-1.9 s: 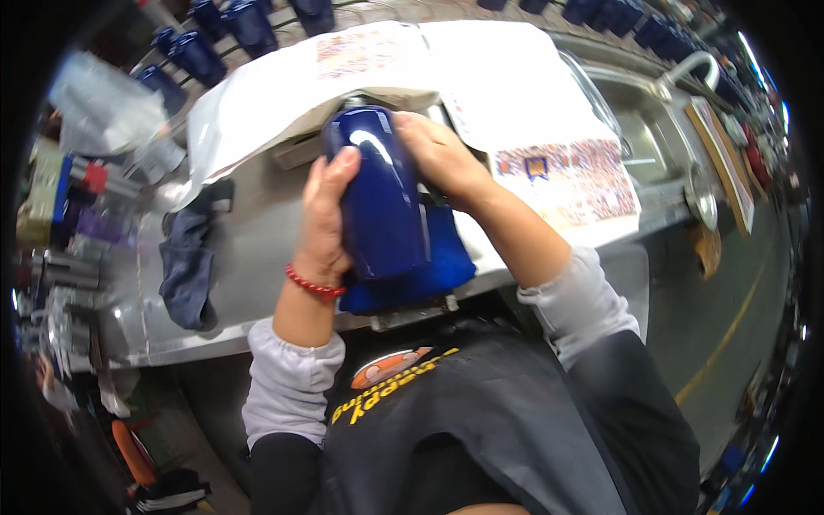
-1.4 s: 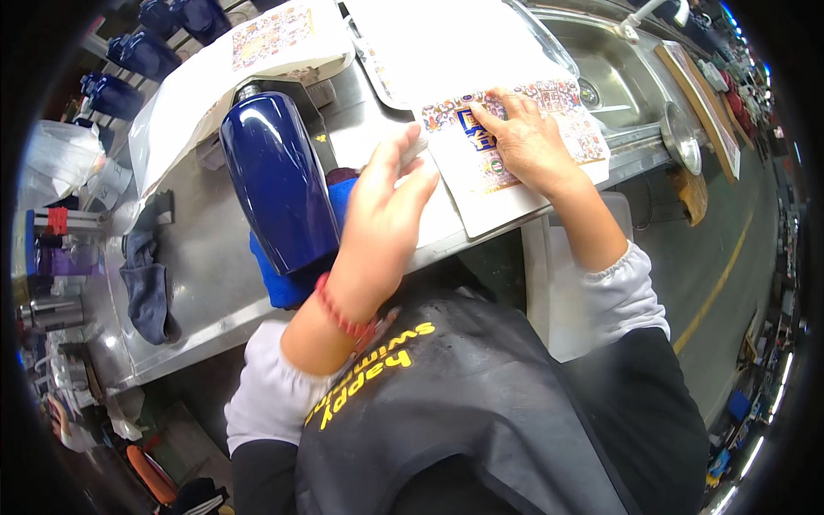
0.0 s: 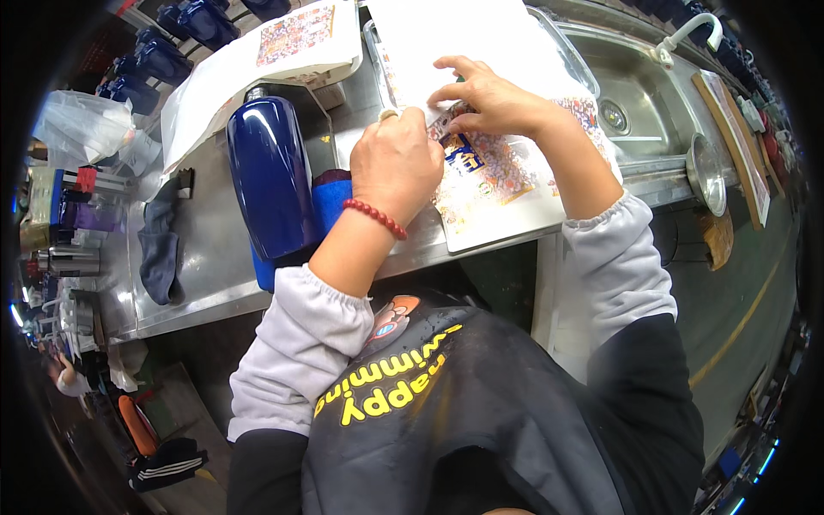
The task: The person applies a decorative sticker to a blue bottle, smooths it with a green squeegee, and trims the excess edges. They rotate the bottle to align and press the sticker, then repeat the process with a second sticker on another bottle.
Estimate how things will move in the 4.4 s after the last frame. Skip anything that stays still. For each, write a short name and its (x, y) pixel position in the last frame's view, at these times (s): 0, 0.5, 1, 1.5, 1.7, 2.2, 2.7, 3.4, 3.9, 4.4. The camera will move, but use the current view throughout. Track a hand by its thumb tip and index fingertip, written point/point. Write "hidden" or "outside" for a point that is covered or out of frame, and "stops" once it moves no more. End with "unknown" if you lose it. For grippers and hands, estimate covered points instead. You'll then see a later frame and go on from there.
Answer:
dark blue bottle: (272, 174) (272, 174) (272, 174) (247, 169) (255, 167) (289, 171) (289, 175) (260, 170) stops
ornate sticker with gold characters: (474, 165) (430, 84) (467, 62) (480, 31) (459, 21) (338, 27) (235, 94) (159, 243) (264, 190) (269, 183)
green squeegee: hidden hidden hidden hidden hidden hidden outside (196, 55) (277, 80) (309, 92)
left hand: (422, 138)/(414, 135) (414, 158)/(402, 112) (301, 256)/(249, 179) (229, 231)/(205, 173) (231, 238)/(223, 188) (316, 250)/(253, 196) (305, 261)/(260, 191) (173, 265)/(171, 247) (229, 164)/(239, 179) (241, 155)/(249, 160)
right hand: (453, 126)/(434, 103) (455, 50)/(462, 46) (490, 40)/(499, 39) outside outside outside (286, 43)/(281, 11) (218, 206)/(192, 158) (279, 123)/(293, 114) (283, 111)/(299, 102)

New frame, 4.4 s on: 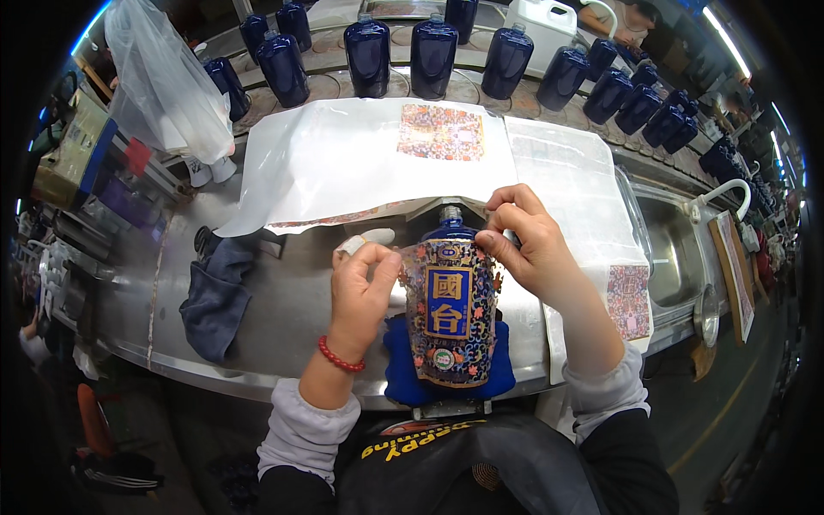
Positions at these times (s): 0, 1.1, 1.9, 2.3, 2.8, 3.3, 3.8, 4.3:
green squeegee: (510, 237) hidden (501, 301) (488, 266) (466, 213) stops
left hand: (396, 254)/(396, 260) (452, 389)/(408, 297) (418, 311)/(399, 253) (415, 259)/(417, 264) (419, 287)/(407, 269) (415, 269)/(412, 257) (415, 271)/(411, 254) (406, 271)/(400, 256)
right hand: (478, 242)/(493, 239) (478, 328)/(488, 247) (478, 334)/(491, 249) (485, 322)/(494, 244) (446, 262)/(447, 249) (441, 259)/(442, 245) stops

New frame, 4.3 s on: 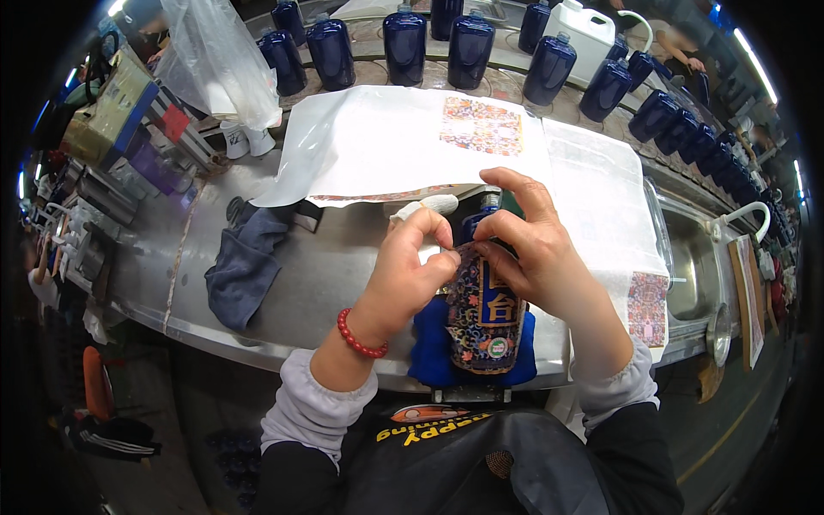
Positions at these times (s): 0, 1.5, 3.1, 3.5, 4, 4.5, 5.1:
dark blue bottle: (487, 294) (490, 277) (474, 282) (475, 280) (473, 282) (475, 285) (474, 292)
ornate sticker with gold characters: (489, 306) (495, 275) (476, 285) stops
green squeegee: (511, 203) hidden (522, 305) (523, 303) (521, 304) (520, 301) (518, 316)
left hand: (450, 258)/(446, 243) (490, 294)/(469, 228) (469, 348)/(451, 240) (468, 350)/(446, 237) (467, 345)/(434, 227) (464, 336)/(431, 216) (455, 358)/(446, 230)
right hand: (483, 248)/(489, 238) (527, 283)/(527, 234) (494, 352)/(501, 244) (494, 354)/(508, 240) (492, 344)/(505, 229) (494, 331)/(508, 224) (489, 348)/(506, 240)

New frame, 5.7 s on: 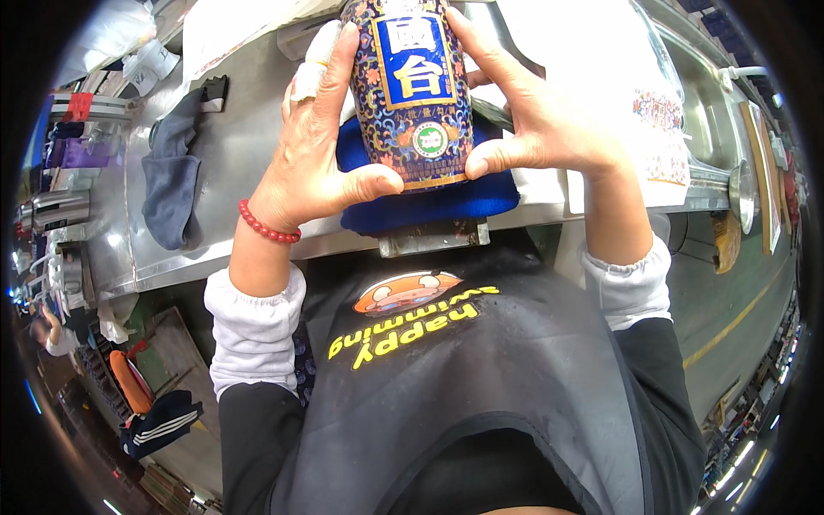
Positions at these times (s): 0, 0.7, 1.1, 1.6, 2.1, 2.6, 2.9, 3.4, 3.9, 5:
green squeegee: (491, 116) (491, 113) (494, 113) (495, 114) (493, 91) (491, 94) (490, 94) hidden hidden (483, 102)
left hand: (406, 191)/(355, 32) (393, 191)/(350, 50) (396, 189)/(353, 45) (399, 188)/(356, 42) (398, 129)/(347, 25) (407, 151)/(344, 29) (404, 151)/(340, 34) (384, 163)/(336, 42) (405, 190)/(350, 50) (424, 154)/(369, 30)
right hand: (464, 180)/(454, 19) (454, 176)/(447, 30) (460, 173)/(449, 28) (458, 172)/(450, 28) (454, 151)/(450, 9) (460, 161)/(449, 16) (461, 160)/(447, 18) (469, 173)/(449, 27) (462, 183)/(445, 28) (474, 79)/(475, 85)

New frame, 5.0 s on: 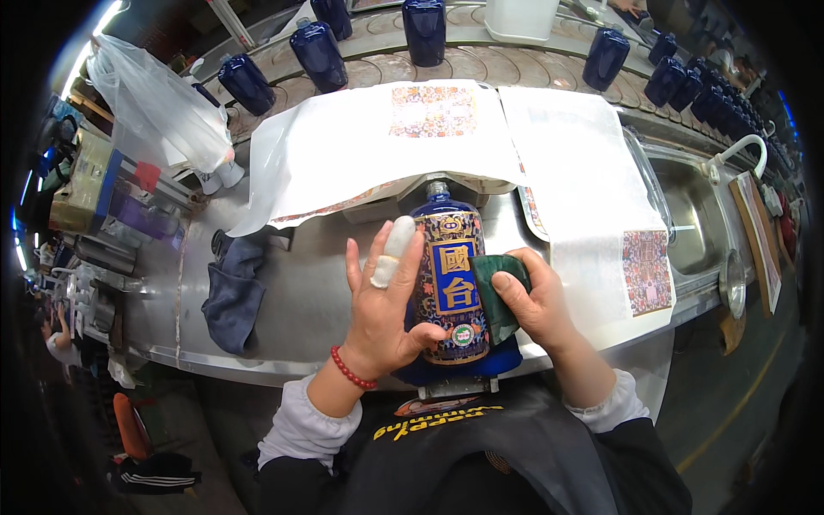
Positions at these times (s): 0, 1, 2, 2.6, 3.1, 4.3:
dark blue bottle: (448, 279) (444, 277) (444, 269) (446, 262) (451, 260) (453, 285)
ornate sticker with gold characters: (452, 286) (439, 283) (434, 273) (434, 260) (421, 236) (445, 287)
green squeegee: (500, 291) (525, 270) (505, 291) stops
left hand: (458, 342)/(423, 237) (463, 367)/(400, 278) (496, 403)/(506, 352) (513, 386)/(492, 293) (509, 335)/(463, 229) (466, 410)/(437, 310)
right hand: (495, 277)/(495, 273) (523, 247)/(517, 248) (507, 275)/(499, 275) (503, 278)/(499, 279) (502, 281)/(499, 280) (505, 275)/(495, 267)

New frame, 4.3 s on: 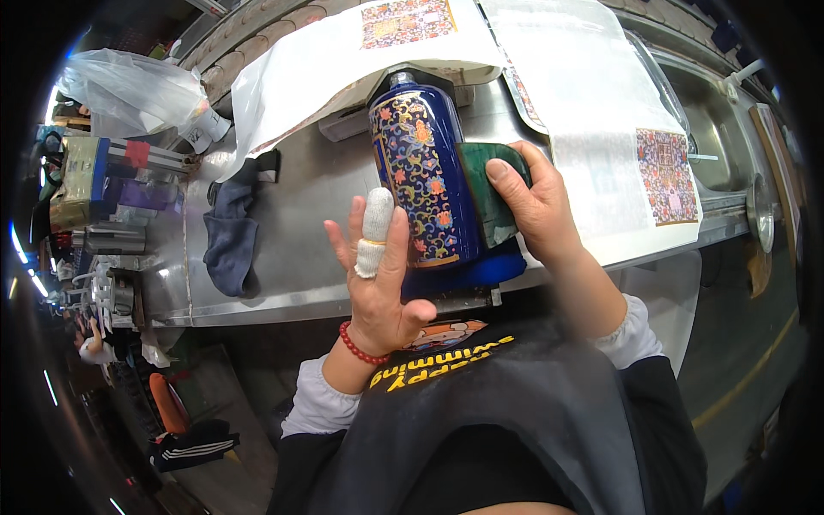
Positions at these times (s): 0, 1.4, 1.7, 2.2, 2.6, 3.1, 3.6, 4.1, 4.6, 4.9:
dark blue bottle: (424, 174) (420, 150) (426, 169) (426, 173) (426, 171) (429, 171) (432, 171) (427, 170) stops
ornate sticker with gold characters: (415, 178) (409, 148) (418, 177) (426, 178) stops
green squeegee: (493, 188) (502, 193) (503, 188) (485, 249) (479, 252) (509, 218) (483, 227) (457, 236) (488, 255) (453, 312)
left hand: (452, 324)/(412, 208) (505, 285)/(470, 179) (446, 256)/(403, 180) (464, 270)/(400, 169) (458, 263)/(396, 161) unknown
right hand: (491, 164)/(482, 159) (494, 166)/(491, 169) (508, 159)/(499, 161) (499, 283)/(476, 267) (503, 268)/(480, 253) (516, 207)/(498, 163) (471, 249)/(483, 165) (484, 251)/(472, 243) (482, 264)/(478, 245) (482, 301)/(459, 289)

